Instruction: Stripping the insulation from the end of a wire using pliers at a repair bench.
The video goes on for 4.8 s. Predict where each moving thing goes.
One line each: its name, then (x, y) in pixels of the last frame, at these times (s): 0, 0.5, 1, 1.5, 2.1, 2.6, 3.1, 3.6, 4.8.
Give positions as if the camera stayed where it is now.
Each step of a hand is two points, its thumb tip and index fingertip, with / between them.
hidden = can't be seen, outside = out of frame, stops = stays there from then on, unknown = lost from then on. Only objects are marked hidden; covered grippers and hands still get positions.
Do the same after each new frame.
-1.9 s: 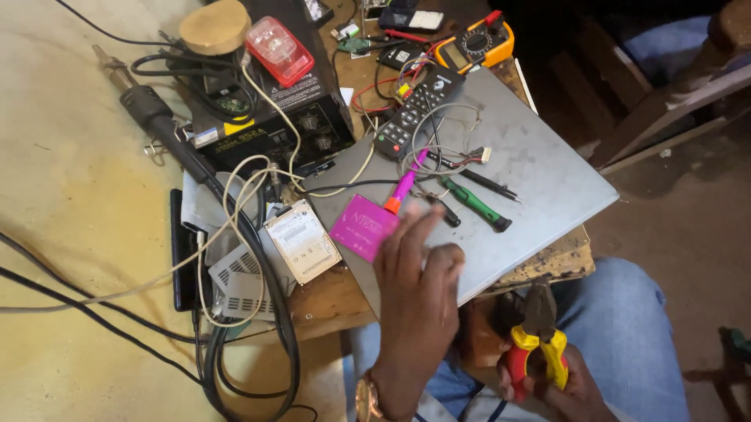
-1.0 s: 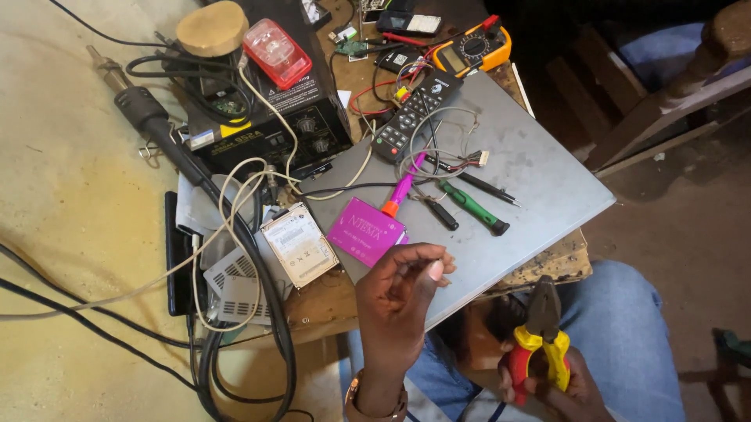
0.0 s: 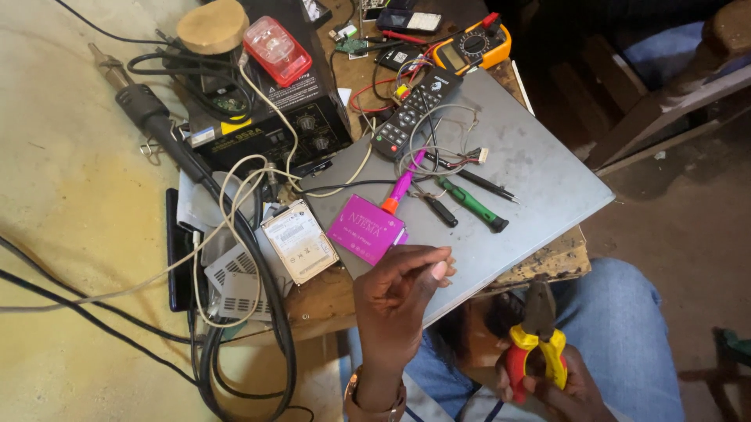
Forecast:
red and yellow pliers: (537, 339) (541, 303) (518, 312) (509, 319) (497, 326) (499, 326) (502, 323) (496, 317) (502, 324)
short thin piece of wire: (449, 259) (443, 261) (503, 277) (505, 278) (491, 279) (490, 282) (489, 276) (491, 273) (488, 283)
left hand: (442, 265)/(447, 253) (437, 268)/(437, 258) (491, 280)/(495, 271) (494, 284)/(497, 277) (472, 287)/(481, 278) (480, 289)/(480, 279) (487, 288)/(483, 285) (488, 283)/(486, 275) (476, 285)/(479, 281)
right hand: (520, 374)/(505, 364) (551, 383)/(494, 290) (547, 373)/(491, 299) (535, 385)/(487, 307) (523, 389)/(482, 323) (522, 385)/(490, 315) (517, 372)/(485, 305) (510, 362)/(490, 307) (524, 378)/(483, 305)

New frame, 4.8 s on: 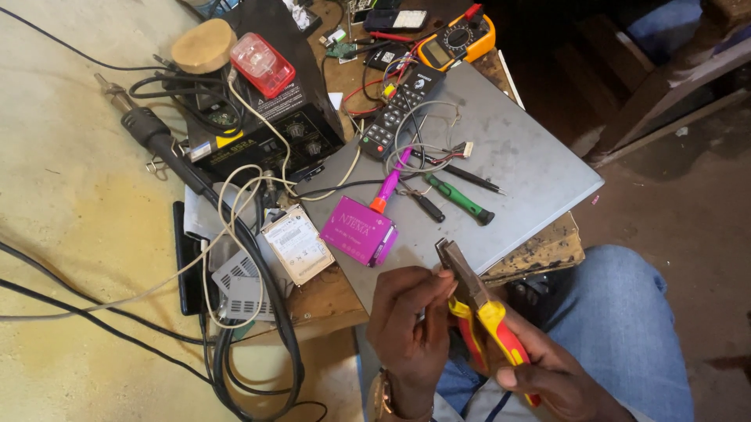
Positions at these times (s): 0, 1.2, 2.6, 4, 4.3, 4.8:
right hand: (496, 367)/(465, 297) (496, 360)/(458, 322) (492, 360)/(473, 291) (499, 359)/(469, 294) (493, 358)/(468, 315) (477, 358)/(468, 320)

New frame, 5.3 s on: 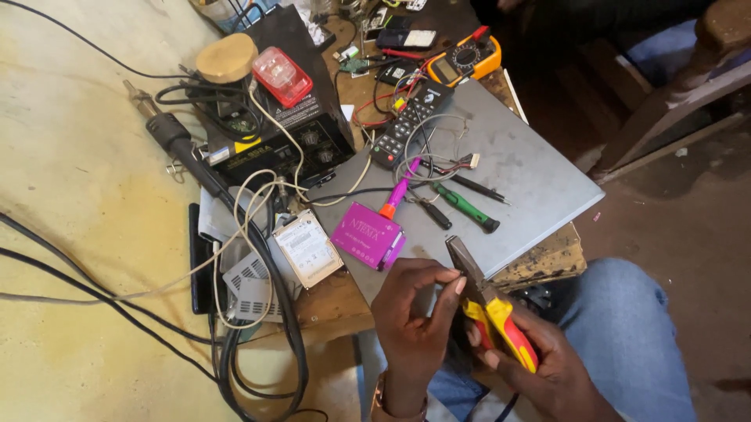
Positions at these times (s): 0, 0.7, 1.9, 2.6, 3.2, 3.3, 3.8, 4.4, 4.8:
red and yellow pliers: (489, 311) (469, 323) (486, 325) (481, 327) (481, 323) (495, 332) (523, 327) (513, 315) (502, 305)
short thin piece of wire: (465, 275) hidden hidden hidden hidden hidden hidden (460, 257) (447, 249)
left hand: (458, 279)/(451, 274) (436, 275)/(453, 264) (453, 285)/(485, 264) (448, 283)/(484, 263) (418, 273)/(445, 251) (413, 273)/(437, 245) (415, 273)/(439, 243) (449, 261)/(459, 251) (439, 252)/(450, 238)
right hand: (482, 350)/(472, 332) (467, 347)/(449, 361) (462, 349)/(463, 336) (463, 355)/(463, 330) (471, 362)/(466, 355) (478, 367)/(465, 361) (502, 363)/(479, 359) (501, 375)/(458, 339) (488, 360)/(451, 327)

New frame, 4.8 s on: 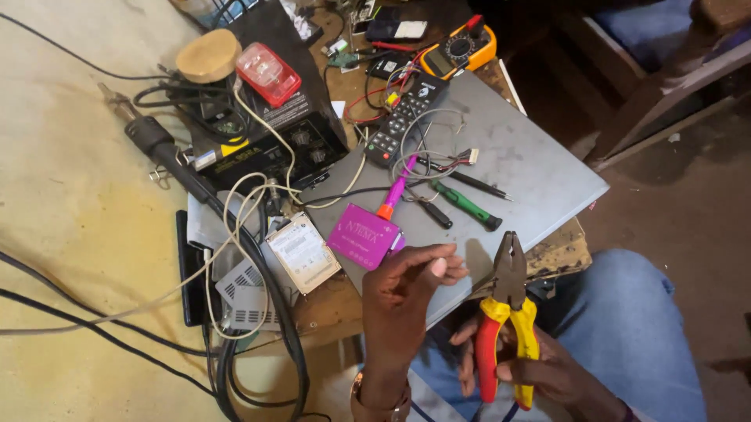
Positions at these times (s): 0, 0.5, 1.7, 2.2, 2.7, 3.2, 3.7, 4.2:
red and yellow pliers: (508, 312) (496, 316) (497, 320) (499, 320) (494, 324) (491, 319) (488, 313) (486, 315)
short thin piece of wire: (449, 257) (453, 266) (436, 251) (447, 256) (458, 262) (464, 260) (458, 266) (457, 274)
left hand: (441, 261)/(452, 245) (452, 272)/(445, 263) (431, 258)/(434, 245) (428, 257)/(444, 264) (448, 264)/(449, 259) (453, 265)/(457, 257) (448, 271)/(450, 265) (451, 280)/(450, 273)
right hand: (497, 371)/(456, 336) (484, 371)/(448, 339) (488, 377)/(448, 345) (488, 375)/(451, 344) (499, 369)/(441, 324) (486, 357)/(453, 329) (492, 370)/(488, 327) (474, 354)/(469, 335)

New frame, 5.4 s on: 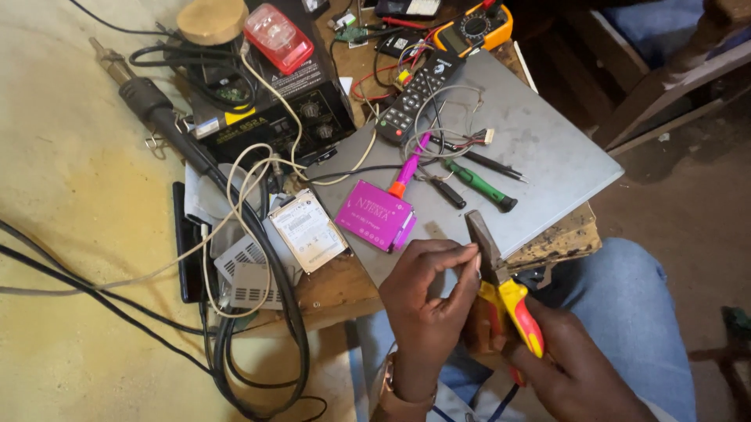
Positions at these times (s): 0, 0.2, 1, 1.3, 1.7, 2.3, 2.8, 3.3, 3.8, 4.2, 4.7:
right hand: (494, 335)/(496, 343) (496, 332)/(504, 348) (501, 341)/(506, 354) (499, 345)/(504, 354) (501, 348)/(512, 357) (501, 339)/(495, 346) (504, 343)/(505, 345) (502, 340)/(498, 333) (505, 338)/(518, 346) (506, 334)/(502, 333) (516, 340)/(508, 335)

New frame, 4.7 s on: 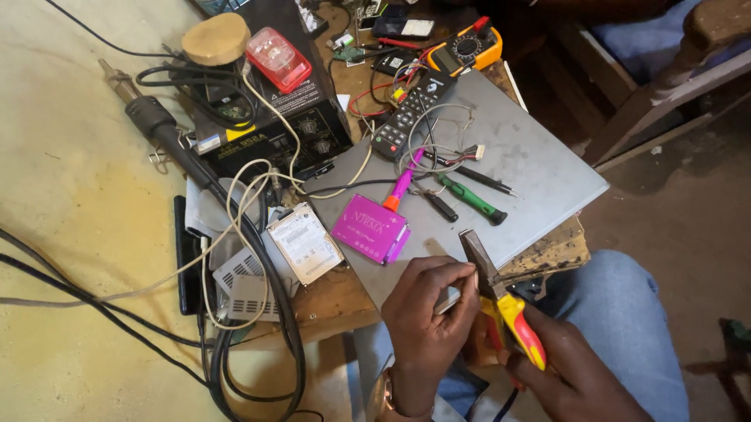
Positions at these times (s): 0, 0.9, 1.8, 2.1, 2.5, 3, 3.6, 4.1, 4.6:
right hand: (506, 351)/(498, 345) (508, 355)/(490, 310) (506, 356)/(500, 285) (508, 359)/(495, 290) (503, 359)/(493, 287) (501, 355)/(482, 301) (503, 353)/(488, 326) (505, 350)/(484, 319) (511, 352)/(488, 310)

